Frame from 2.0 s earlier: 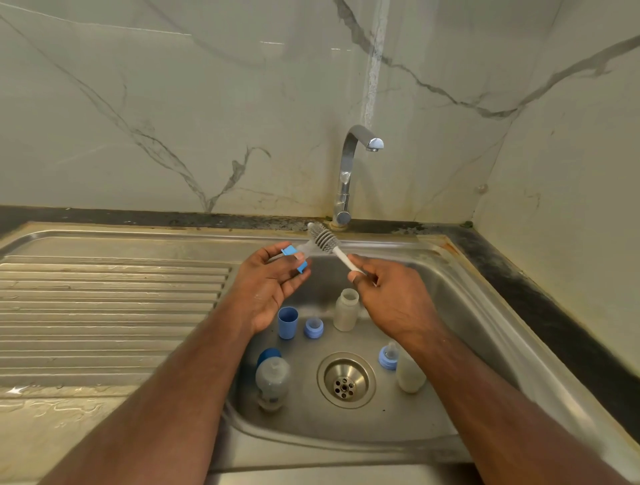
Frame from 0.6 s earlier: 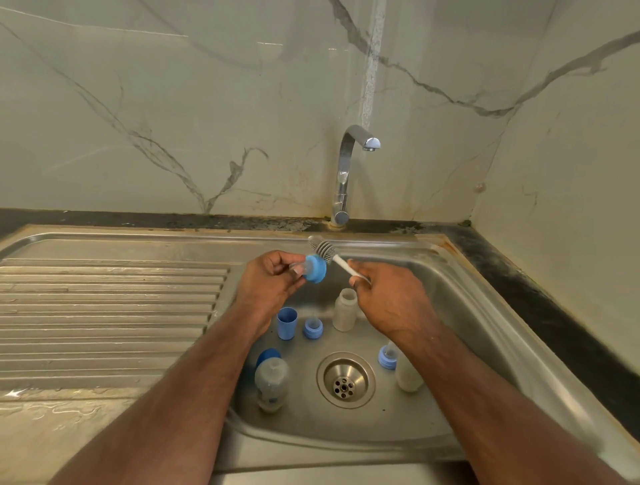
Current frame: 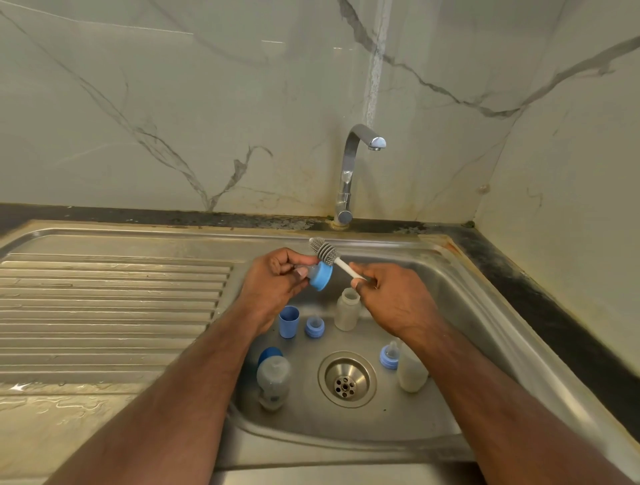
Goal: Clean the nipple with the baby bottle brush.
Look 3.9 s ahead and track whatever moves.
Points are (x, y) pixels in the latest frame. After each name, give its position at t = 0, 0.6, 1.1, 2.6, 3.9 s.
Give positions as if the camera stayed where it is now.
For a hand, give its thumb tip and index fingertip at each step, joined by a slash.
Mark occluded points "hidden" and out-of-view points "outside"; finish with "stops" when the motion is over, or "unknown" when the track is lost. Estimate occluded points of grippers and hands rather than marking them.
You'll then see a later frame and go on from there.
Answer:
white and grey bottle brush: (351, 271) (346, 271) (334, 278) (333, 273) (338, 289)
bottle nipple with bright blue ring: (318, 275) (309, 264) (294, 259) (292, 258) (297, 262)
left hand: (305, 271)/(314, 262) (297, 262)/(299, 255) (284, 259)/(283, 254) (285, 249)/(289, 250) (287, 255)/(286, 243)
right hand: (355, 275)/(351, 257) (349, 273)/(345, 255) (337, 279)/(329, 258) (348, 278)/(334, 254) (345, 288)/(332, 273)

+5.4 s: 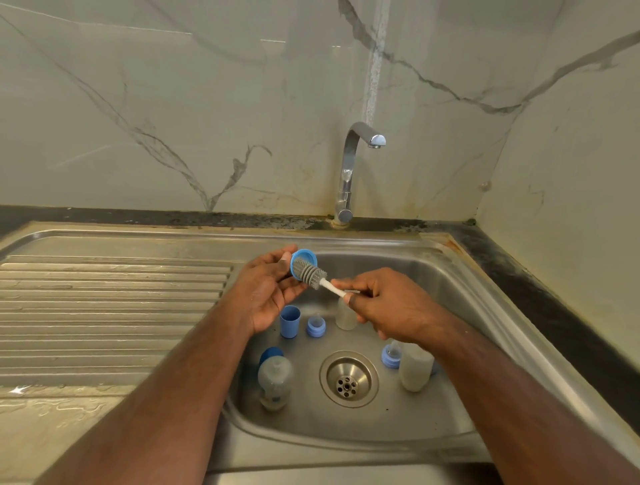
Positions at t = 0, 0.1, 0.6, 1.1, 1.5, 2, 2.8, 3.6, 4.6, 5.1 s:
white and grey bottle brush: (339, 292) (345, 289) (349, 286) (343, 290) (338, 287) (328, 272) (380, 285) (379, 323) (404, 298) (415, 290)
bottle nipple with bright blue ring: (302, 263) (305, 264) (307, 265) (310, 269) (310, 262) (308, 261) (314, 294) (300, 367) (302, 375) (302, 375)
left hand: (290, 258)/(300, 252) (291, 259)/(301, 253) (295, 259)/(299, 253) (302, 262)/(303, 251) (300, 258)/(303, 244) (298, 254)/(299, 245) (313, 291)/(314, 276) (301, 350)/(305, 344) (334, 337)/(334, 341) (426, 375)/(422, 328)
right hand: (347, 291)/(328, 277) (353, 288)/(336, 275) (353, 288)/(337, 271) (349, 291)/(333, 273) (346, 285)/(329, 275) (347, 289)/(326, 259) (382, 291)/(374, 284) (399, 332)/(382, 324) (421, 304)/(411, 300) (428, 300)/(429, 300)

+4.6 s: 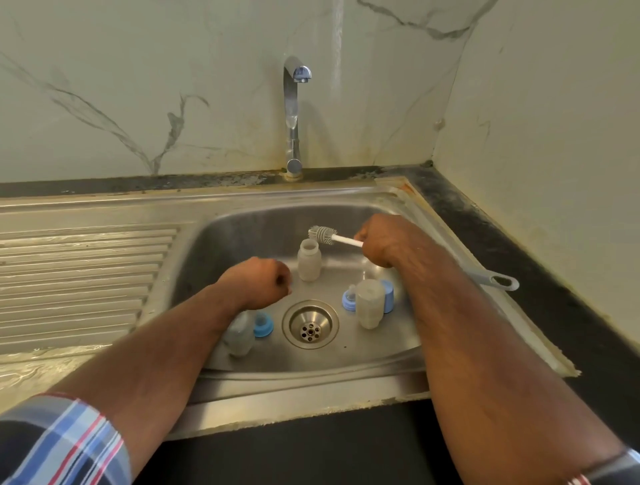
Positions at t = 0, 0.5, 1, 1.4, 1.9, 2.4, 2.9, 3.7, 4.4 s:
white and grey bottle brush: (353, 242) (363, 233) (321, 228) (289, 235) (294, 244) (280, 249) (288, 252) (279, 259) (275, 256)
translucent baby bottle: (370, 303) (375, 302) (270, 254) (222, 220) (217, 212) (219, 198) (229, 196) (229, 195) (223, 193)
left hand: (288, 286)/(289, 290) (376, 311)/(375, 270) (272, 226)/(270, 218) (214, 204)/(212, 208) (207, 197)/(204, 203) (220, 197)/(208, 183) (228, 198)/(221, 177) (226, 200)/(219, 181) (217, 196)/(216, 180)
right hand: (369, 246)/(361, 243) (376, 241)/(376, 241) (331, 238)/(319, 234) (294, 242)/(282, 233) (308, 255)/(289, 240) (276, 247)/(262, 231) (274, 238)/(264, 224) (263, 245)/(252, 227) (257, 240)/(247, 227)

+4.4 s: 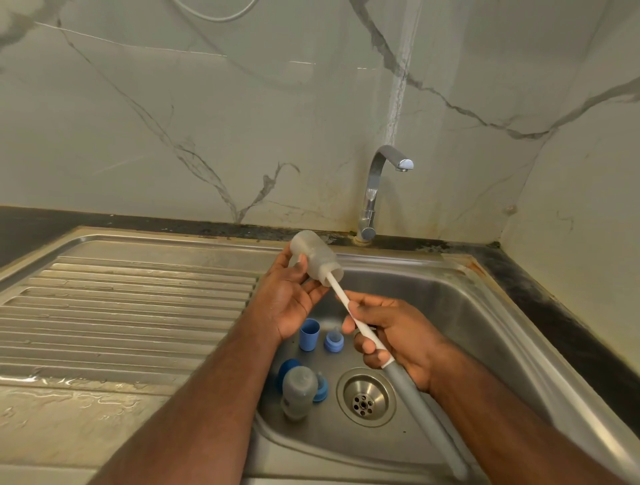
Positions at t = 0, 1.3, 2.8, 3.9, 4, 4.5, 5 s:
white and grey bottle brush: (363, 327) (368, 329) (357, 306) (341, 282) (335, 294) (355, 309) (356, 301)
left hand: (309, 259)/(306, 243) (320, 254)/(321, 257) (309, 254)/(312, 260) (310, 255)/(304, 255) (310, 256)/(303, 256) (313, 256)/(306, 256) (317, 256)/(317, 256)
right hand: (349, 309)/(338, 294) (356, 317)/(346, 285) (360, 317)/(345, 290) (364, 315)/(346, 268) (353, 312)/(339, 277) (352, 308)/(341, 279) (355, 304)/(347, 277)

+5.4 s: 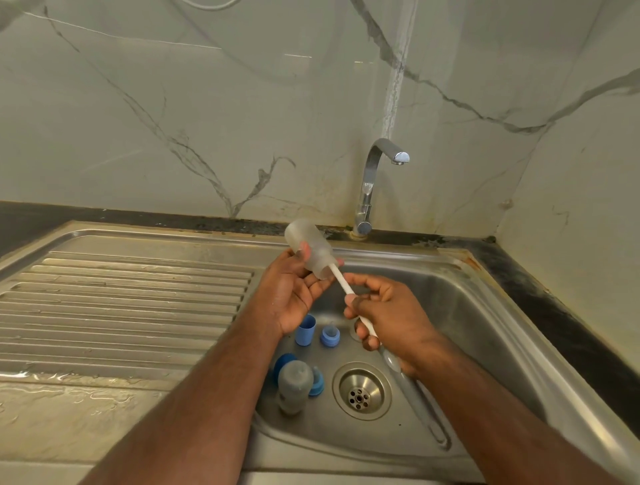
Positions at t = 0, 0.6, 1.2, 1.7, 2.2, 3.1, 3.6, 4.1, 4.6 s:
white and grey bottle brush: (360, 314) (356, 324) (356, 306) (357, 324) (343, 306) (358, 304) (359, 324) (349, 306) (351, 303)
translucent baby bottle: (311, 248) (313, 250) (309, 251) (308, 251) (302, 249) (318, 267) (315, 257) (310, 256) (303, 251)
left hand: (311, 246)/(316, 247) (312, 248)/(321, 252) (309, 250)/(316, 251) (307, 249)/(313, 252) (302, 249)/(308, 249) (323, 258)/(300, 260) (317, 261)/(301, 241) (308, 262)/(294, 238) (299, 257)/(288, 238)
right hand: (348, 299)/(340, 275) (341, 303)/(330, 279) (351, 301)/(338, 280) (344, 304)/(332, 280) (343, 311)/(330, 286) (354, 302)/(343, 277) (345, 304)/(336, 283) (347, 312)/(336, 287) (350, 307)/(337, 287)

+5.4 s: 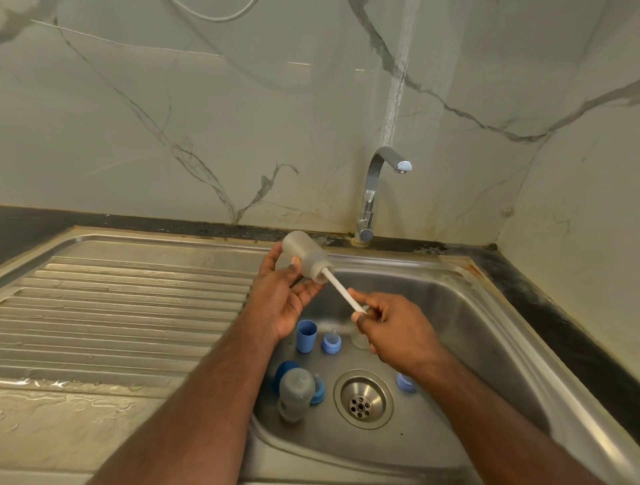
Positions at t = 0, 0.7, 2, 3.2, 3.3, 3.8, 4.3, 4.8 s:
white and grey bottle brush: (355, 305) (349, 309) (349, 315) (343, 313) (351, 330) (336, 285) (336, 283) (344, 316)
left hand: (301, 264)/(288, 245) (307, 265)/(288, 238) (296, 260)/(285, 237) (297, 254)/(296, 249) (300, 254)/(299, 248) (312, 261)/(302, 250) (314, 263)/(296, 248) (309, 263)/(287, 246)
right hand: (354, 310)/(346, 284) (349, 313)/(337, 285) (344, 318)/(332, 294) (340, 314)/(330, 292) (338, 311)/(330, 290) (351, 315)/(341, 264) (350, 317)/(340, 270) (342, 319)/(331, 286)

